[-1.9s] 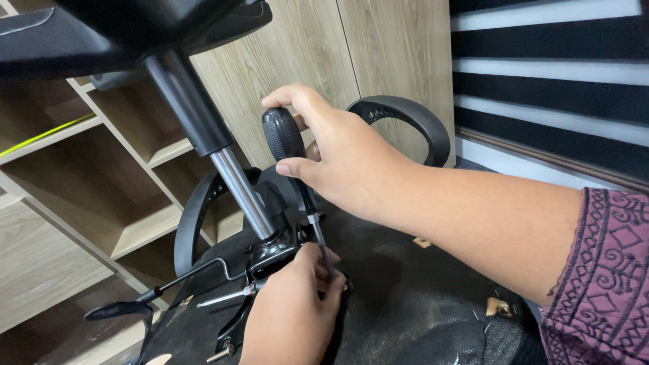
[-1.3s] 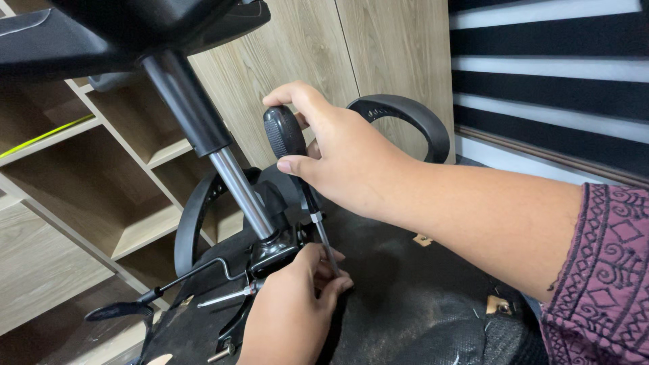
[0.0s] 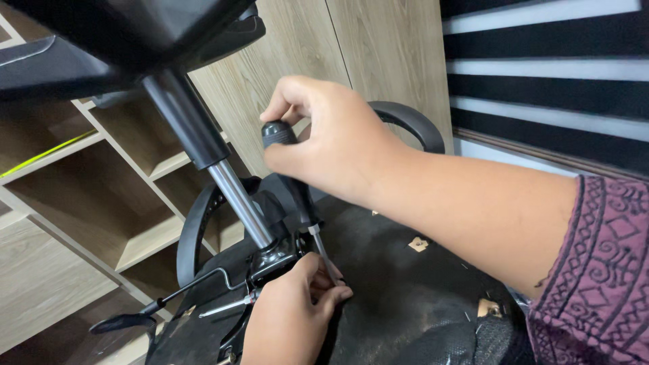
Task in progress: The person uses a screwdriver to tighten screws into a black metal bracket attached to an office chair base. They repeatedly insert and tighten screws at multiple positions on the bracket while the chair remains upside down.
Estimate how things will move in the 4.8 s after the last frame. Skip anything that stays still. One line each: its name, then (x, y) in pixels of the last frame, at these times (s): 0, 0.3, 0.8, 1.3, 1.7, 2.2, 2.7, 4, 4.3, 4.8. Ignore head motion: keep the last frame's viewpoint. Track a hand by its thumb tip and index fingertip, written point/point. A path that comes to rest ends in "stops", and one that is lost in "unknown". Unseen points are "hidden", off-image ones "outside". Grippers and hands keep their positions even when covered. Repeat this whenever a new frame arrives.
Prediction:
left hand: (350, 288)/(334, 277) (351, 291)/(336, 275) (351, 290)/(335, 275) (348, 287)/(334, 272) (340, 287)/(332, 272) (335, 280)/(330, 266) (328, 285)/(328, 268) (346, 283)/(335, 270) (336, 278)/(327, 267) (332, 281)/(328, 264)
right hand: (268, 155)/(273, 126) (278, 145)/(283, 125) (281, 152)/(273, 105) (277, 151)/(269, 114) (259, 164)/(267, 126) (262, 167)/(280, 124) (244, 180)/(266, 132) (261, 181)/(261, 122) (257, 185)/(253, 123) (256, 179)/(246, 122)

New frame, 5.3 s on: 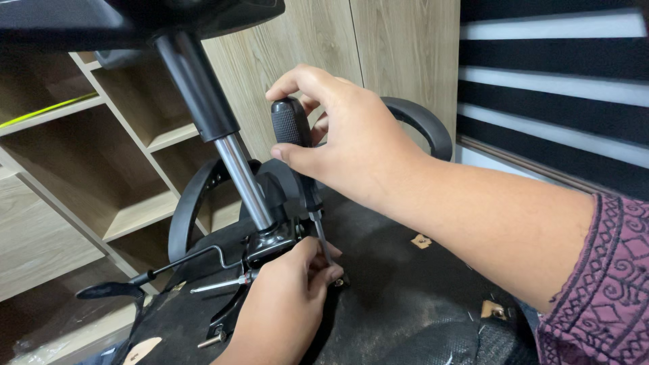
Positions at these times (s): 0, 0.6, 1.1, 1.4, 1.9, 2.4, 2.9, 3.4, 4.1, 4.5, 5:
left hand: (333, 273)/(332, 253) (338, 274)/(335, 256) (335, 271)/(333, 255) (341, 272)/(333, 259) (349, 279)/(332, 266) stops
right hand: (275, 156)/(272, 101) (274, 159)/(267, 101) (276, 156)/(271, 102) (276, 156)/(271, 101) (274, 153)/(271, 99) (273, 160)/(269, 103) (264, 171)/(271, 103) (268, 165)/(272, 102) (286, 149)/(267, 103) (268, 165)/(258, 107) (267, 165)/(257, 108)

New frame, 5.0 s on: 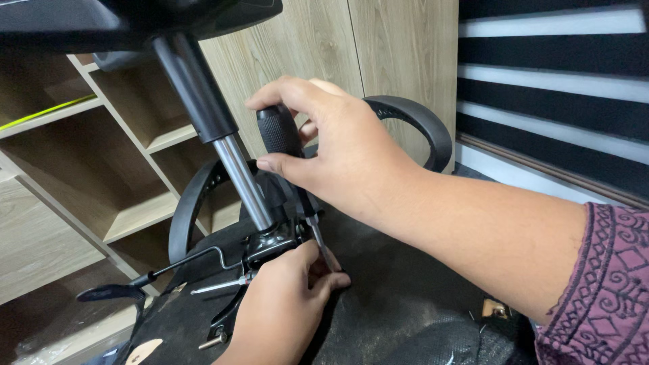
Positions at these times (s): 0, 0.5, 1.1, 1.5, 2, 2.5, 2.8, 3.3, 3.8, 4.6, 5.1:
black-handled screwdriver: (300, 193) (301, 191) (304, 183) (306, 183) (310, 183) (306, 185) (305, 186) (307, 189) (320, 184) (320, 186) (310, 190)
left hand: (347, 278)/(330, 269) (346, 277)/(330, 269) (345, 276)/(333, 265) (350, 278)/(332, 268) (352, 281)/(333, 268) (345, 278)/(335, 264) (340, 276)/(333, 259) (330, 274)/(334, 254) (324, 265)/(326, 253) (326, 266)/(335, 253) (345, 270)/(336, 265)
right hand: (264, 166)/(252, 108) (261, 162)/(252, 106) (275, 142)/(270, 97) (277, 125)/(276, 99) (277, 148)/(282, 110) (264, 147)/(268, 98) (279, 165)/(269, 100) (293, 173)/(273, 96) (306, 167)/(313, 124) (300, 167)/(313, 150) (277, 152)/(305, 148)

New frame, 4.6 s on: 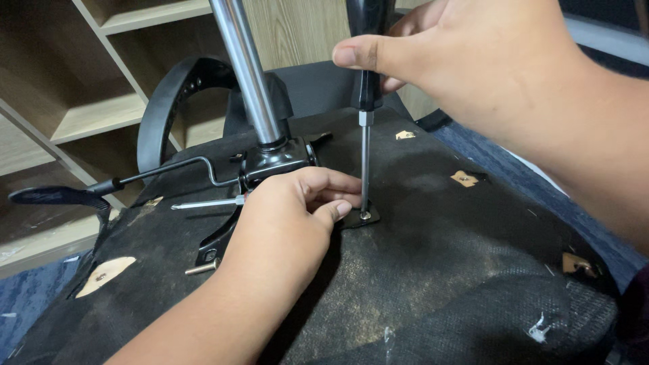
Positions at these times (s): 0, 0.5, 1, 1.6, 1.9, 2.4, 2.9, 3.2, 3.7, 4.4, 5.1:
black-handled screwdriver: (368, 91) (360, 91) (351, 72) (377, 67) (373, 71) (366, 69) (364, 79) (367, 71) (369, 70) (356, 72) (355, 76)
left hand: (350, 204)/(361, 190) (376, 212)/(362, 204) (371, 212)/(367, 197) (381, 215)/(364, 206) (383, 215)/(364, 207) (347, 165)/(357, 148) (363, 203)/(368, 167) (373, 223)/(362, 183) (371, 218)/(359, 183) (371, 213)/(353, 172) (367, 219)/(350, 174)
right hand: (350, 54)/(368, 35) (326, 14)/(365, 22) (280, 10)/outside outside outside outside (335, 2)/outside (316, 4)/outside outside (322, 27)/outside (323, 31)/outside

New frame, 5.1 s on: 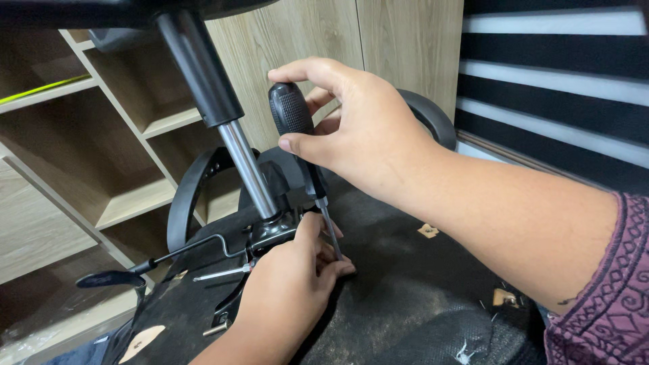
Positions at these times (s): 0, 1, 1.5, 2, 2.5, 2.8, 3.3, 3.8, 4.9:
black-handled screwdriver: (312, 172) (307, 171) (314, 168) (305, 171) (311, 170) (306, 173) (306, 173) (324, 182) (337, 176)
left hand: (345, 268)/(328, 233) (349, 271)/(330, 251) (346, 272)/(336, 253) (343, 265)/(332, 249) (344, 266)/(331, 251) (347, 266)/(332, 251) (341, 261)/(335, 238) (327, 259)/(335, 243) (344, 249)/(342, 239)
right hand: (287, 149)/(273, 79) (280, 127)/(272, 85) (291, 116)/(278, 82) (274, 136)/(264, 87) (276, 119)/(286, 90) (276, 116)/(275, 80) (276, 146)/(274, 81) (306, 131)/(309, 131) (381, 130)/(371, 131)

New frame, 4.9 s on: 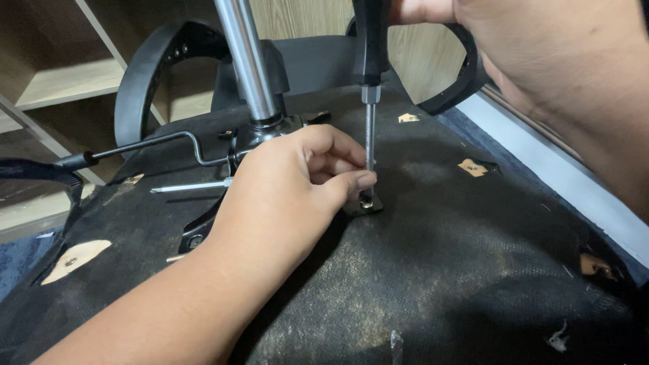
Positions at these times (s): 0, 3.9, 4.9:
black-handled screwdriver: (371, 76) (377, 59) (368, 18)
left hand: (364, 181)/(359, 168) (392, 136)/(369, 140) outside
right hand: (454, 11)/(434, 14) outside outside

